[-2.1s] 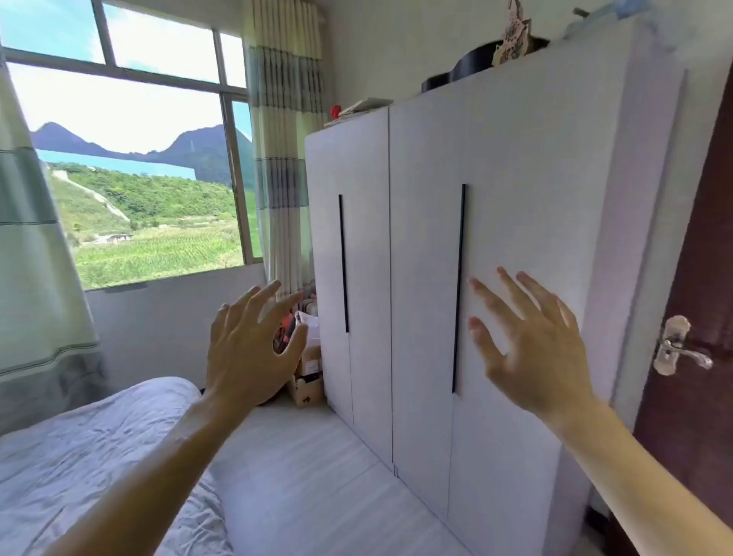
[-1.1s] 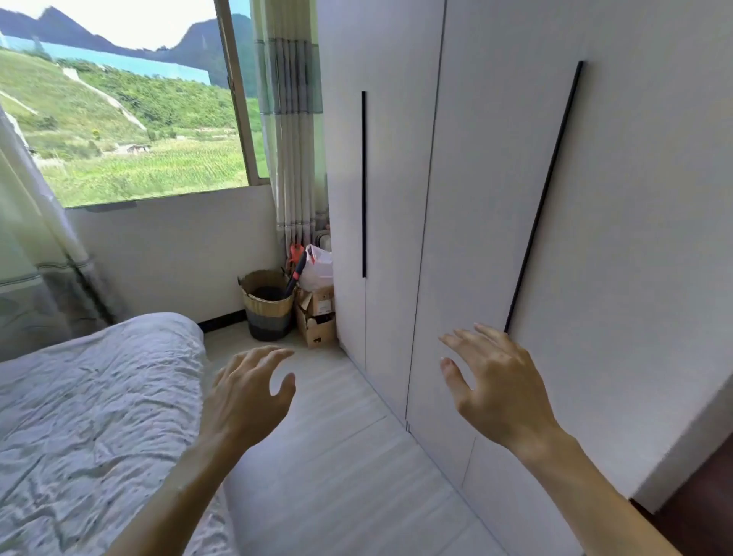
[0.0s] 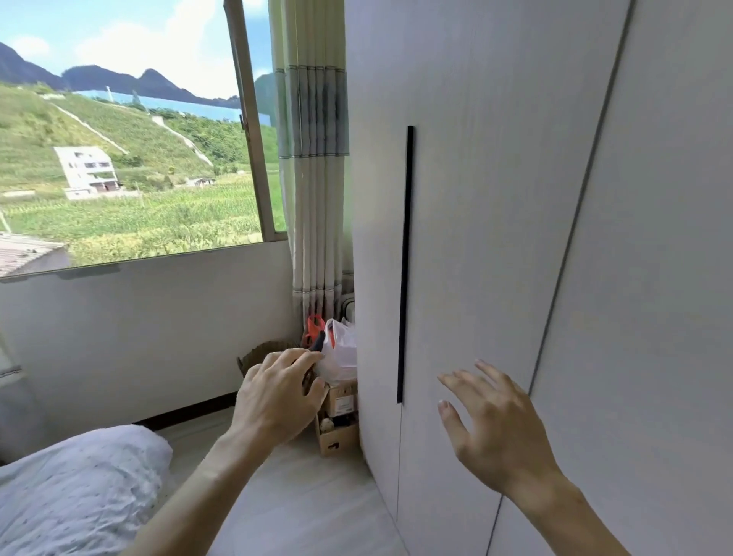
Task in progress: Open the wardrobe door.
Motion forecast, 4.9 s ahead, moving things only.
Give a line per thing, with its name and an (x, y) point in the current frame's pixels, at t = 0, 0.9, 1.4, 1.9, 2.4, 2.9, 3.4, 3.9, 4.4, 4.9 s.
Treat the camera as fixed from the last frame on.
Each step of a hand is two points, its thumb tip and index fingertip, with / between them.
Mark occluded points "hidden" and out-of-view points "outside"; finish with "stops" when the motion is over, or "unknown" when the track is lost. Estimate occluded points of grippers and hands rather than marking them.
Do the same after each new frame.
white wardrobe door with black handle: (378, 252) (386, 217) (388, 225) (347, 261) (325, 247) (342, 237) (343, 252) (340, 307) stops
plain white wardrobe door: (487, 275) (487, 275) (487, 275) (487, 275) (487, 275) (487, 275) (487, 275) (487, 275) (487, 275) (480, 225)
left hand: (322, 376)/(323, 351) (408, 230)/(396, 199) (392, 234)/(386, 207) (304, 235)/(297, 208) (249, 219)/(237, 192) (240, 212)/(231, 187) (247, 234)/(243, 210) (348, 284)/(359, 279) (408, 240)/(414, 227) (382, 245)/(380, 235)
right hand: (447, 404)/(443, 384) (424, 226)/(427, 192) (423, 225)/(425, 192) (310, 269)/(331, 245) (259, 275)/(271, 249) (247, 264)/(256, 241) (270, 272)/(273, 251) (371, 298)/(389, 288) (434, 281)/(458, 236) (413, 316)/(434, 275)

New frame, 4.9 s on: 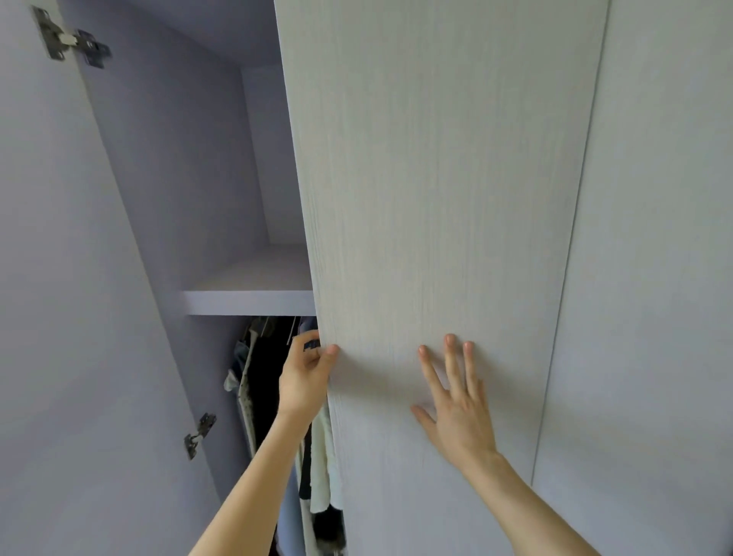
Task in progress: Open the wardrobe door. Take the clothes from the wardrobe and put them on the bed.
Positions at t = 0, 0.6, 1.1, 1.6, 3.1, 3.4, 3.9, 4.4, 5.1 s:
plain white wardrobe door: (441, 275) (480, 457) (583, 537) (653, 539) (576, 418) stops
light blue dress on purple hanger: hidden hidden (496, 471) (496, 471) (463, 378) (469, 379) (457, 387) (440, 410) (332, 493)
left hand: (336, 345)/(323, 333) (422, 513)/(409, 467) outside outside (356, 313)/(348, 281) (358, 311)/(349, 281) (359, 311)/(349, 281) (358, 316)/(349, 283) (299, 464)/(297, 457)
right hand: (413, 410)/(427, 349) outside outside outside (443, 392)/(462, 371) (458, 367)/(465, 369) (454, 362)/(454, 350) (433, 396)/(435, 379) (268, 539)/(283, 523)

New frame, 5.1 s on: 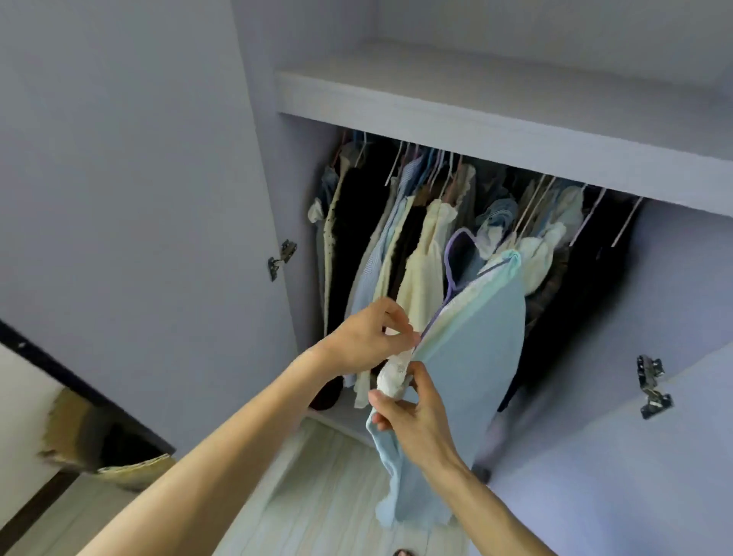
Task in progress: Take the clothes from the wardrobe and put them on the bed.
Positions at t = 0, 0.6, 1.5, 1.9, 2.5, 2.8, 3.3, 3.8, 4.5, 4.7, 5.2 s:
light blue dress on purple hanger: (458, 378) outside hidden hidden hidden hidden hidden hidden hidden hidden hidden
left hand: (418, 335)/(411, 324) outside unknown
right hand: (375, 397)/(391, 386) outside unknown

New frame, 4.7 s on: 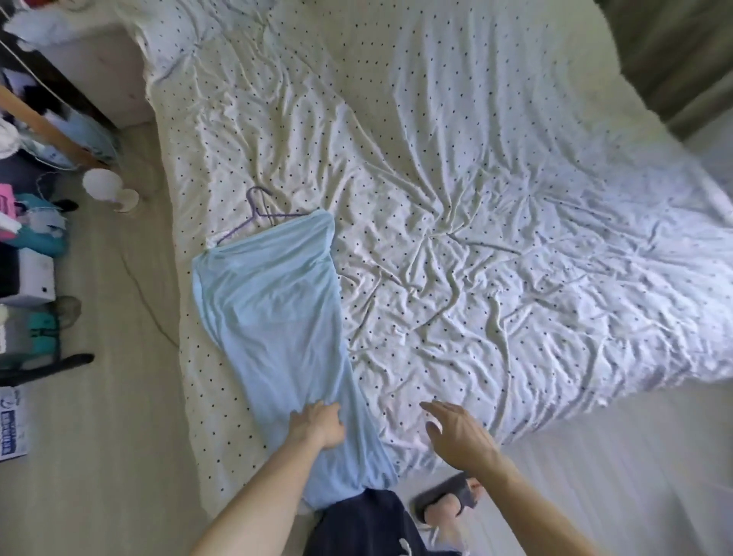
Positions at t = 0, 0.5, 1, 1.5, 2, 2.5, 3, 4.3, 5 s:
left hand: (343, 419)/(335, 410) (677, 418)/(670, 386) outside outside unknown
right hand: (427, 418)/(421, 396) outside outside unknown

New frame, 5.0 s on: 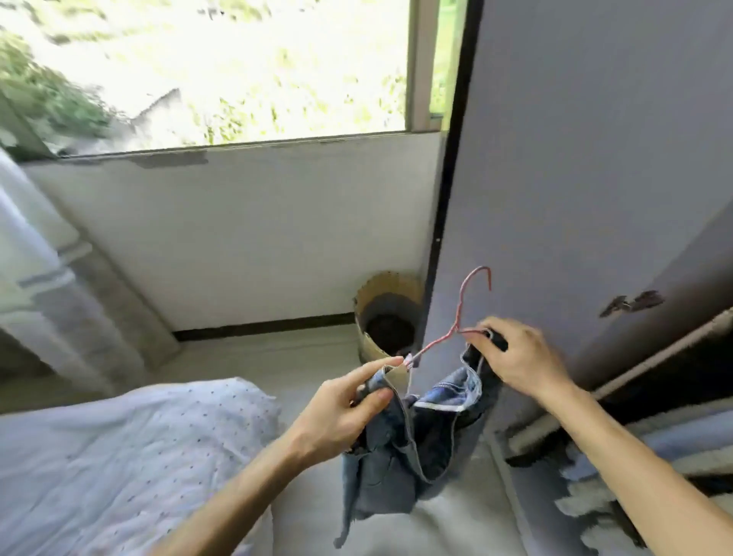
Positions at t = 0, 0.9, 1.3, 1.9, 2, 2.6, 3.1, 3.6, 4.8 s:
blue jeans on pink hanger: (407, 447) (169, 485) (134, 426) (46, 435) (24, 436) (74, 452) (95, 450) (110, 447) (134, 452)
left hand: (389, 391)/(403, 360) (69, 347)/(89, 337) outside outside outside outside (18, 462)/(8, 452) (127, 491)/(133, 471) (294, 422)/(306, 411)
right hand: (468, 333)/(478, 342) (95, 345)/(116, 327) (155, 314)/(184, 288) (92, 432)/(133, 371) (79, 448)/(128, 384) (120, 476)/(128, 423) (147, 477)/(154, 443) (192, 468)/(212, 452) (385, 456)/(391, 434)

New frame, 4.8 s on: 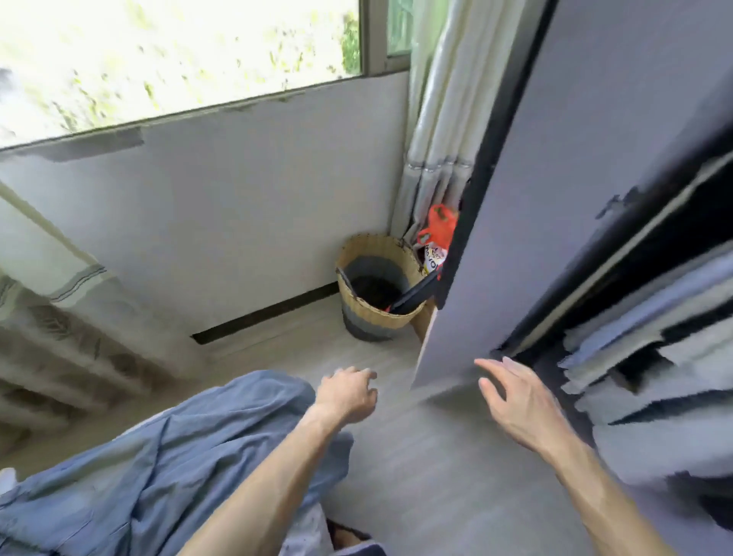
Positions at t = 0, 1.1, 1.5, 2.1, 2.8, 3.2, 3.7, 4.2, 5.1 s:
cream perforated top on blue hanger: (619, 258) (619, 258) (621, 244) (635, 252) (622, 254) (562, 285) (468, 366) (365, 435) (327, 337)
left hand: (373, 385)/(375, 373) outside (732, 166)/(726, 150) outside (715, 162)/(727, 156) (642, 213)/(663, 206) (518, 334)/(510, 324) (403, 341)/(398, 321) (344, 194)/(349, 206)
right hand: (484, 382)/(476, 363) outside outside outside outside outside (561, 265)/(560, 272) (387, 339)/(393, 319) (379, 238)/(370, 229)

